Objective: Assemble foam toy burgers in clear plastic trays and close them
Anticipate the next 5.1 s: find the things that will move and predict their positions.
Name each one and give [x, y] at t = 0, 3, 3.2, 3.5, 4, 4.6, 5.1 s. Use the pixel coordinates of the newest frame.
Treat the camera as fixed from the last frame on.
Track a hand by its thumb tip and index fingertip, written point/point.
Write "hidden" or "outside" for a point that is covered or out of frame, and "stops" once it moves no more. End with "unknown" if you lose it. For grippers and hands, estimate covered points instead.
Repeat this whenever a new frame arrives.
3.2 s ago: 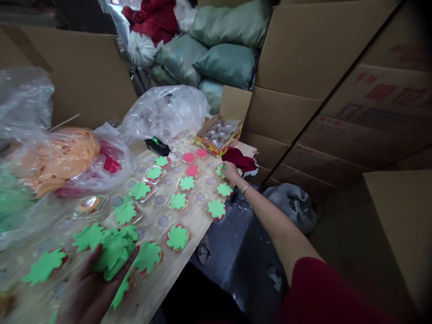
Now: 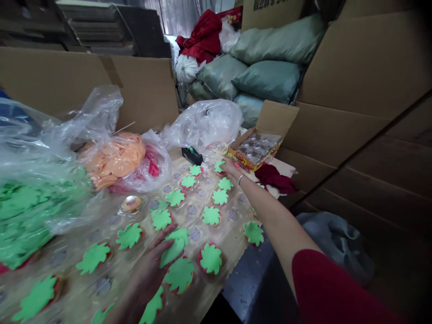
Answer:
left hand: [177, 241]/[176, 226] outside unknown

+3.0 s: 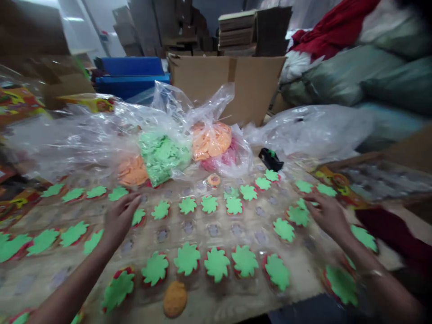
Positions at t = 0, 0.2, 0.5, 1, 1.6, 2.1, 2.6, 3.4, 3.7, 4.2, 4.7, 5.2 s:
orange foam disc: [175, 299] [175, 299] [175, 299] [175, 299] [175, 299] [185, 285] [189, 249] [201, 254] [201, 254] [201, 254] hidden hidden
right hand: [305, 202]/[302, 201] [274, 195]/[271, 196] [226, 209]/[222, 210] [242, 304]/[235, 293] outside/[207, 318] [185, 308]/[185, 298] [192, 264]/[191, 252] [109, 179]/[109, 172] [125, 176]/[134, 174] [126, 164]/[129, 164] [123, 162]/[123, 164] [137, 150]/[135, 140]

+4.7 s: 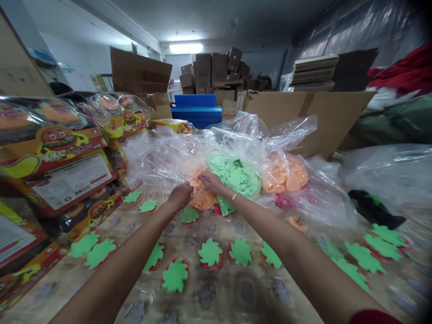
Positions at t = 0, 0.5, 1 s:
left hand: [189, 195]/[192, 196] [173, 206]/[175, 207] [197, 190]/[202, 180]
right hand: [201, 178]/[198, 180] [209, 167]/[208, 157] [207, 179]/[209, 180]

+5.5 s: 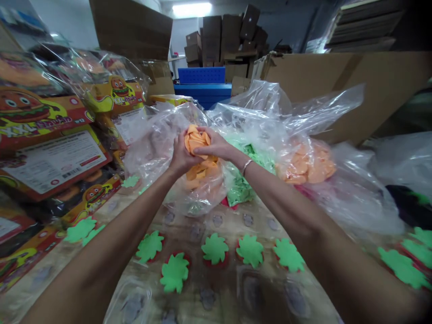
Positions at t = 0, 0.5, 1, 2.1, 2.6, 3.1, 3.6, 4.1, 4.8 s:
bunch of orange foam discs: [197, 141] [295, 249] [305, 314] [290, 315] stops
orange foam disc: hidden hidden hidden [372, 311] [268, 239] [248, 244] stops
right hand: [196, 153]/[195, 132] [287, 262]/[264, 206] [310, 321]/[286, 264] outside/[366, 305] [274, 249]/[264, 239] [253, 251]/[248, 235] [288, 305]/[282, 297] [364, 289]/[356, 283] [358, 296]/[347, 291]

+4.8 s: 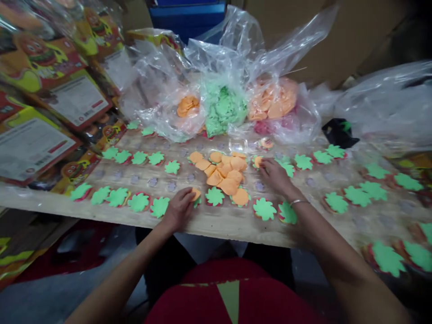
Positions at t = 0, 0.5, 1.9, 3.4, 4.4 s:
orange foam disc: hidden hidden hidden [202, 173] [157, 210]
left hand: [191, 201]/[196, 196] [192, 202]/[190, 194] [189, 200]/[192, 194] [168, 162]/[170, 164] [109, 217]/[111, 211]
right hand: [262, 169]/[258, 169] [230, 178]/[226, 179] [219, 178]/[220, 180] [207, 164]/[210, 170] [157, 206]/[155, 204]

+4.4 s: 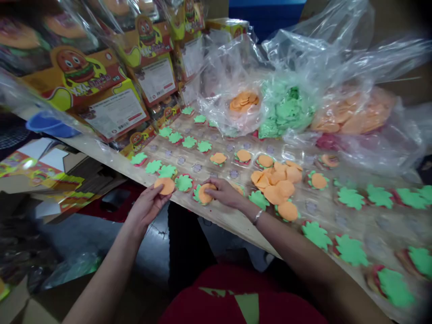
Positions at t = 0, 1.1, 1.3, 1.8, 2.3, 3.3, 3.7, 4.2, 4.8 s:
orange foam disc: [164, 186] [188, 180] [189, 182] [182, 181] stops
orange foam disc: hidden hidden hidden hidden [212, 169] [167, 174] [165, 170] [167, 171] [160, 170]
orange foam disc: hidden hidden hidden hidden [263, 177] [238, 170] [233, 171] [232, 173] [207, 174]
left hand: [164, 185]/[167, 181] [190, 189]/[193, 178] [194, 186]/[194, 175] [259, 177]/[262, 173] [213, 172]/[210, 165] [170, 172]/[172, 169] [165, 172]/[167, 166] [166, 173]/[167, 168] [201, 171]/[202, 175]
right hand: [206, 189]/[203, 187] [221, 181]/[220, 179] [266, 161]/[263, 160] [267, 176]/[270, 175] [263, 169]/[262, 167] [238, 165]/[241, 169] [235, 166]/[237, 170] [233, 167]/[234, 172] [205, 177]/[203, 171]

